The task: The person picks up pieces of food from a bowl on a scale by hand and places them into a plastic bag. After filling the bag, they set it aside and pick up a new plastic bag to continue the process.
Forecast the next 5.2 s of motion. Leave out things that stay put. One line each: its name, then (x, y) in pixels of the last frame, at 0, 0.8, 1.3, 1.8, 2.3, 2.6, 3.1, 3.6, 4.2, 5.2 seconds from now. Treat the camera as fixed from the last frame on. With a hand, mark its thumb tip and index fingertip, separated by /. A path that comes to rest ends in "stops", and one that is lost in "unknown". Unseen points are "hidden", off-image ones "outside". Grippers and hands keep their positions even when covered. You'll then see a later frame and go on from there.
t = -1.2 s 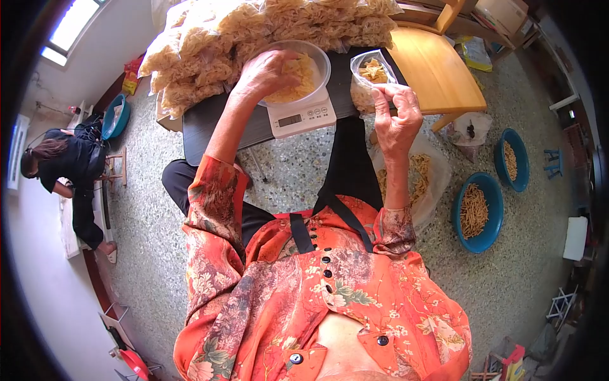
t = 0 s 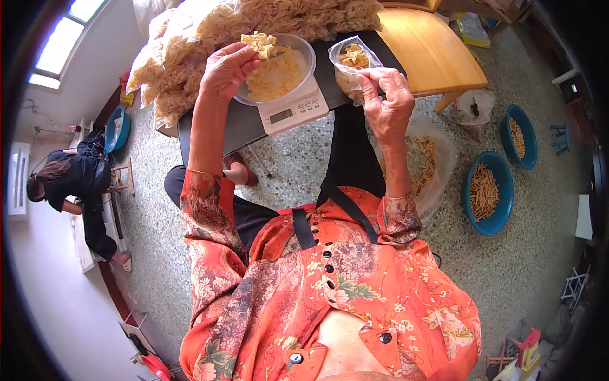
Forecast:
handful of yellow dried food pieces: (261, 45) (357, 63) (359, 63) hidden hidden hidden hidden hidden hidden hidden
small clump of yellow dried food pieces: hidden hidden hidden hidden hidden hidden hidden (281, 71) (265, 45) (353, 66)
left hand: (249, 46)/(254, 43) (347, 57)/(351, 49) (350, 63)/(357, 55) (270, 58)/(271, 53) (282, 69)/(294, 57) (262, 67)/(270, 62) (287, 76)/(288, 61) (278, 69)/(280, 63) (258, 44)/(261, 39) (340, 64)/(342, 61)
right hand: (358, 77)/(363, 72) (347, 83)/(351, 76) (353, 81)/(356, 76) (361, 77)/(366, 73) stops

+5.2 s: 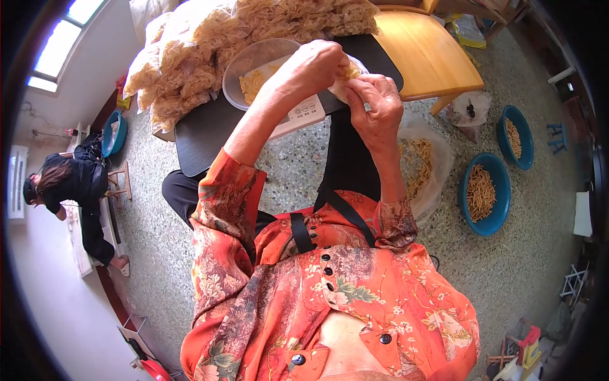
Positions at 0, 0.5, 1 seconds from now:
left hand: (336, 69)/(338, 66) (274, 81)/(275, 70) (270, 94)/(277, 73)

